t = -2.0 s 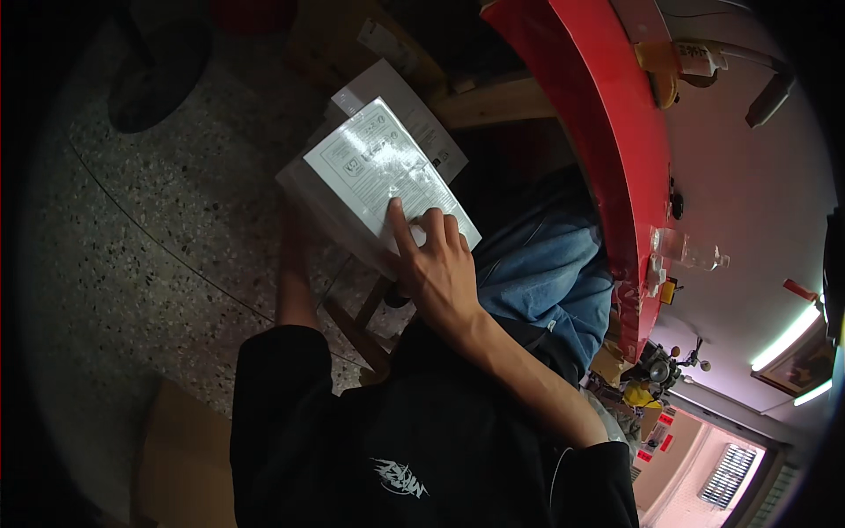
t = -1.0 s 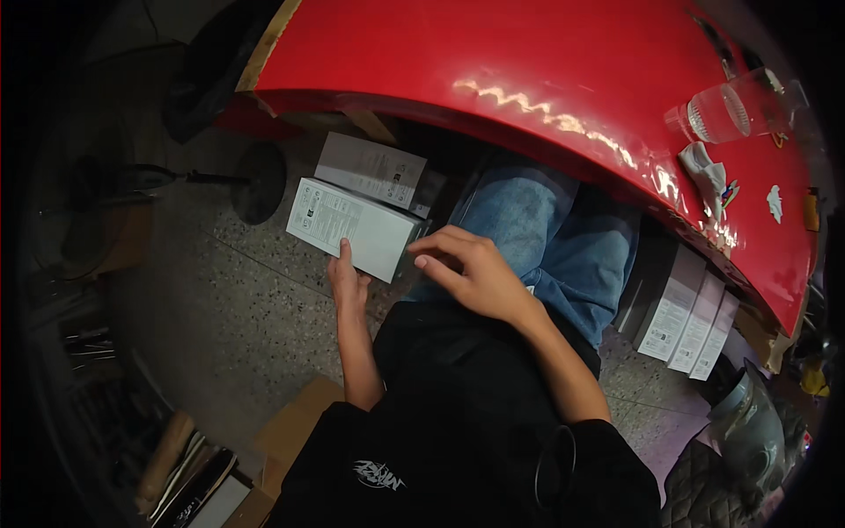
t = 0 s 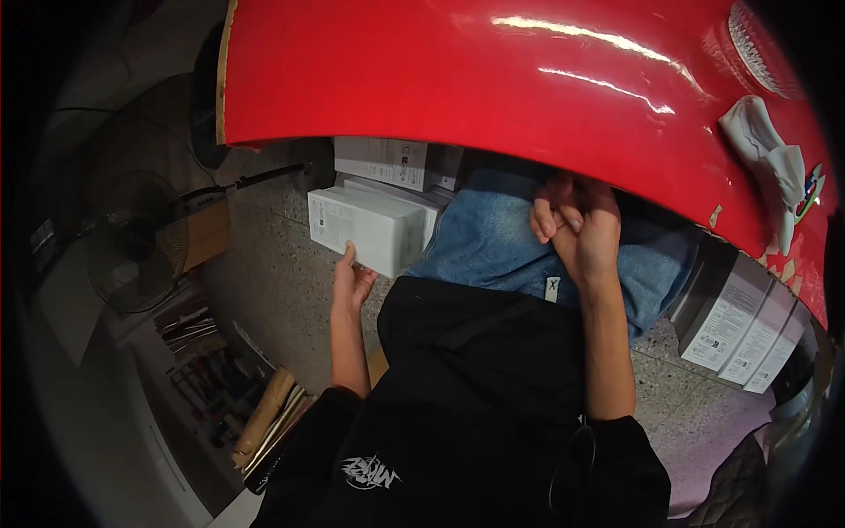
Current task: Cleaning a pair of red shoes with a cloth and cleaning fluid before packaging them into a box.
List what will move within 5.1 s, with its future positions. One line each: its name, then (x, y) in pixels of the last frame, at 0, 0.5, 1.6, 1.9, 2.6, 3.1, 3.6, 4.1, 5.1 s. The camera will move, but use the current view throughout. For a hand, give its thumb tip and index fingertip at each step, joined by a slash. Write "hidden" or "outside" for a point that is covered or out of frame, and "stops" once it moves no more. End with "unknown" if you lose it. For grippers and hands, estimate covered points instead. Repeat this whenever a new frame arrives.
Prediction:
white shoebox base: (370, 227) (372, 224) (197, 146) (329, 71) (321, 82) (307, 68) (306, 80) stops
white printed shoebox lid: (354, 232) (357, 229) (204, 128) (247, 59) (188, 85) (239, 51) stops
red patent shoe with bow and strap: hidden hidden hidden hidden (242, 79) (242, 79) (270, 52) (131, 106) (527, 166)
white cleaning cloth: (767, 165) (767, 165) (761, 133) hidden hidden hidden hidden hidden hidden
left hand: (343, 241)/(357, 240) (364, 224)/(329, 206) (250, 216)/(197, 180) (285, 159)/(229, 79) (203, 120)/(173, 100) (232, 116)/(228, 115) (288, 107)/(246, 83) (146, 148)/(156, 111) (450, 151)/(526, 161)
right hand: (595, 157)/(562, 184) (587, 156)/(553, 183) (747, 158)/(776, 112) unknown

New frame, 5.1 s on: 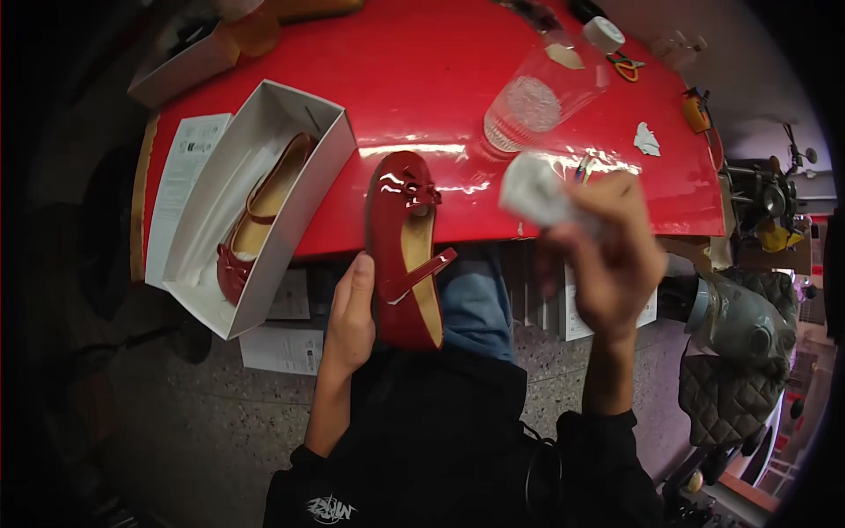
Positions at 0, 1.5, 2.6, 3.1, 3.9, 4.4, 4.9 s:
red patent shoe with bow and strap: (405, 251) (383, 266) (394, 254) (398, 267) (411, 268) (420, 264) (393, 313)
white cleaning cloth: (537, 191) (451, 249) (398, 275) (421, 196) (436, 182) (445, 181) (423, 201)
left hand: (360, 254)/(400, 252) (327, 265)/(379, 258) (352, 255)/(364, 280) (348, 257)/(388, 267) (377, 274)/(388, 286) (395, 290)/(392, 284) (338, 311)/(381, 305)
right hand: (549, 221)/(555, 167) (466, 271)/(453, 244) (436, 305)/(398, 281) (424, 243)/(407, 212) (440, 216)/(438, 169) (460, 207)/(450, 172) (450, 229)/(414, 197)

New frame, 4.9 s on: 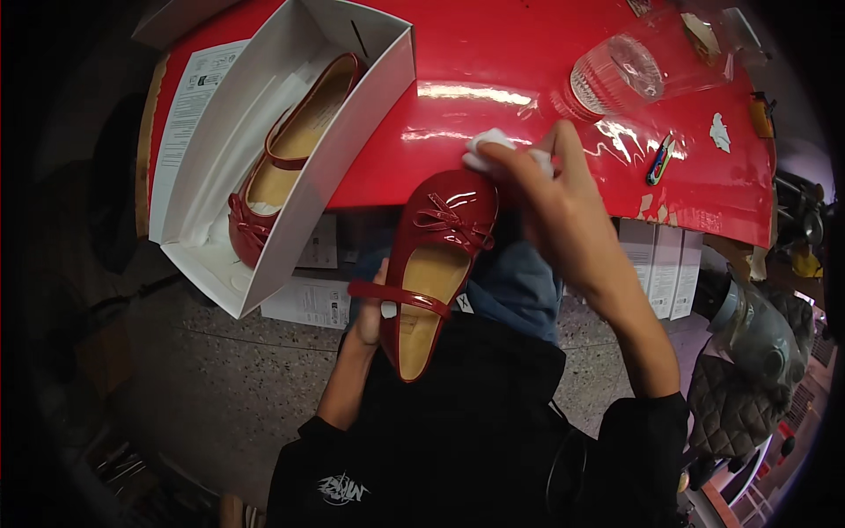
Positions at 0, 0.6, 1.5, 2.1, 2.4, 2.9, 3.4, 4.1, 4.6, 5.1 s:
red patent shoe with bow and strap: (433, 271) (433, 273) (444, 275) (444, 279) (440, 281) (447, 283) (425, 281) (382, 277) (383, 281) (375, 271)
white cleaning cloth: (495, 152) (478, 173) (501, 173) (492, 145) (492, 138) (507, 253) (545, 234) (471, 171) (441, 217) (473, 156)
left hand: (372, 264)/(420, 258) (374, 282)/(420, 252) (392, 291)/(468, 286) (377, 285)/(443, 280) (380, 284)/(443, 281) (385, 289)/(445, 282) (390, 288)/(459, 292) (367, 286)/(429, 299) (366, 289)/(437, 299) (357, 293)/(424, 299)
right hand: (522, 189)/(487, 146) (520, 205)/(478, 170) (501, 202)/(507, 167) (513, 183)/(481, 146) (527, 178)/(482, 135) (533, 287)/(498, 251) (558, 261)/(549, 231) (498, 212)/(468, 172) (473, 248)/(445, 221) (508, 194)/(475, 147)

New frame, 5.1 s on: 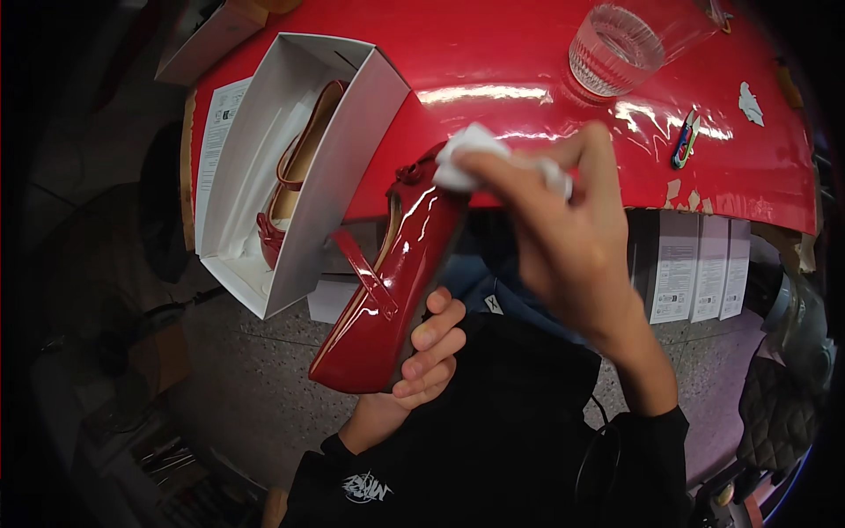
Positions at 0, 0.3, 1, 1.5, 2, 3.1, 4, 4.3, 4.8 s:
red patent shoe with bow and strap: (393, 275) (408, 269) (436, 241) (487, 167) (474, 129) stops
white cleaning cloth: (473, 157) (509, 132) (521, 293) (609, 259) (660, 219) (671, 215) (624, 243) (596, 237) (597, 242)
left hand: (375, 296)/(436, 303) (383, 292)/(445, 300) (361, 269)/(416, 242) (386, 170)/(477, 171) outside (362, 293)/(361, 293) (375, 296)/(371, 291) (377, 309)/(377, 303) (384, 304)/(386, 305)
right hand: (519, 193)/(467, 148) (545, 163)/(509, 121) (526, 317)/(516, 269) (619, 268)/(605, 237) (680, 236)/(666, 199) (686, 229)/(672, 201) (645, 248)/(628, 210) (613, 242)/(592, 208) (619, 243)/(594, 216)

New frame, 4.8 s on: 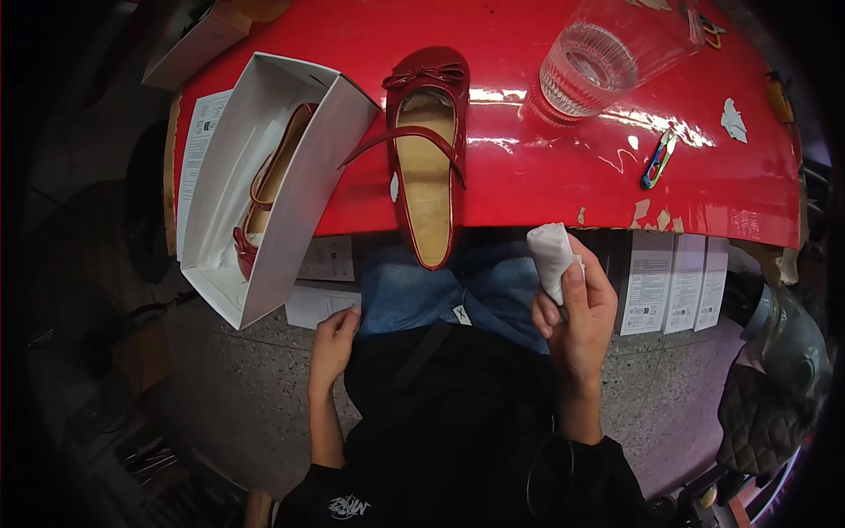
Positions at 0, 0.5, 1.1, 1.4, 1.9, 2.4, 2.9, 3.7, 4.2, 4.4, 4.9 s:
red patent shoe with bow and strap: (426, 156) (426, 156) (427, 183) (411, 219) (444, 250) (443, 256) (439, 253) (410, 253) (400, 236) (402, 251) (424, 221)
white cleaning cloth: (552, 259) (549, 243) (571, 274) (565, 278) (507, 313) (463, 313) (456, 339) (432, 311) (399, 354) (414, 402) (454, 298)
left hand: (357, 314)/(359, 315) (342, 321)/(338, 317) (402, 270)/(365, 235) (349, 235)/(424, 228) (384, 245)/(436, 240) (386, 249)/(423, 234) (382, 243)/(425, 226) (357, 267)/(415, 257) (357, 240)/(421, 239) (364, 236)/(431, 262) (386, 231)/(446, 227)
right hand: (573, 260)/(550, 233) (571, 253)/(536, 226) (584, 274)/(565, 239) (578, 282)/(551, 243) (528, 317)/(511, 290) (490, 325)/(456, 301) (466, 354)/(443, 330) (445, 345)/(431, 305) (424, 376)/(391, 355) (451, 408)/(409, 407) (486, 326)/(447, 304)

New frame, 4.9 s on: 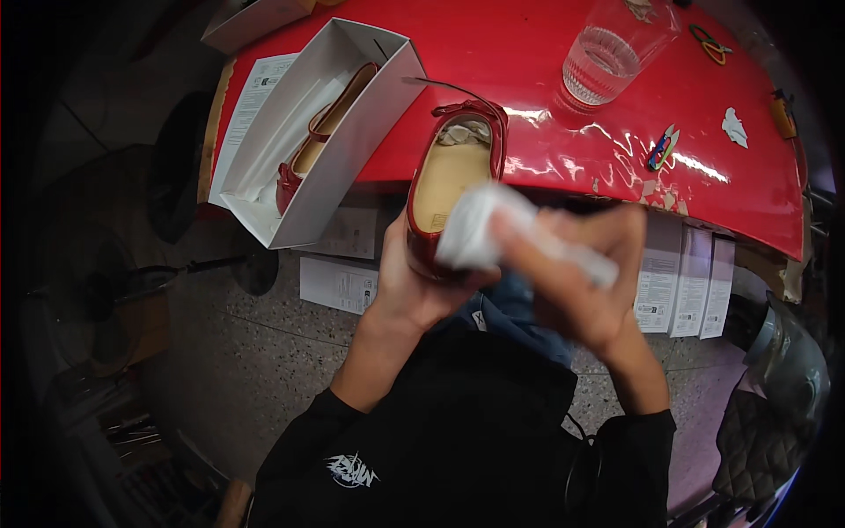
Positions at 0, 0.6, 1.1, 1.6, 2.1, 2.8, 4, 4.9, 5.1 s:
red patent shoe with bow and strap: (456, 182) (453, 181) (440, 187) (447, 208) (475, 219) (477, 216) (456, 183) (512, 195) (502, 194)
white cleaning cloth: (486, 227) (448, 295) (492, 234) (477, 307) (443, 327) (465, 243) (590, 273) (618, 254) (580, 232)
left hand: (418, 193)/(473, 195) (415, 199)/(473, 201) (384, 195)/(456, 193) (373, 184)/(442, 185) (428, 190)/(461, 227) (439, 193)/(431, 236) (396, 169)/(461, 164) (446, 193)/(504, 180) (445, 195)/(499, 181)
right hand: (510, 268)/(484, 218) (479, 296)/(450, 258) (494, 271)/(496, 217) (495, 332)/(469, 295) (484, 340)/(438, 311) (503, 292)/(460, 247) (574, 305)/(582, 260) (607, 273)/(617, 241) (585, 267)/(592, 233)

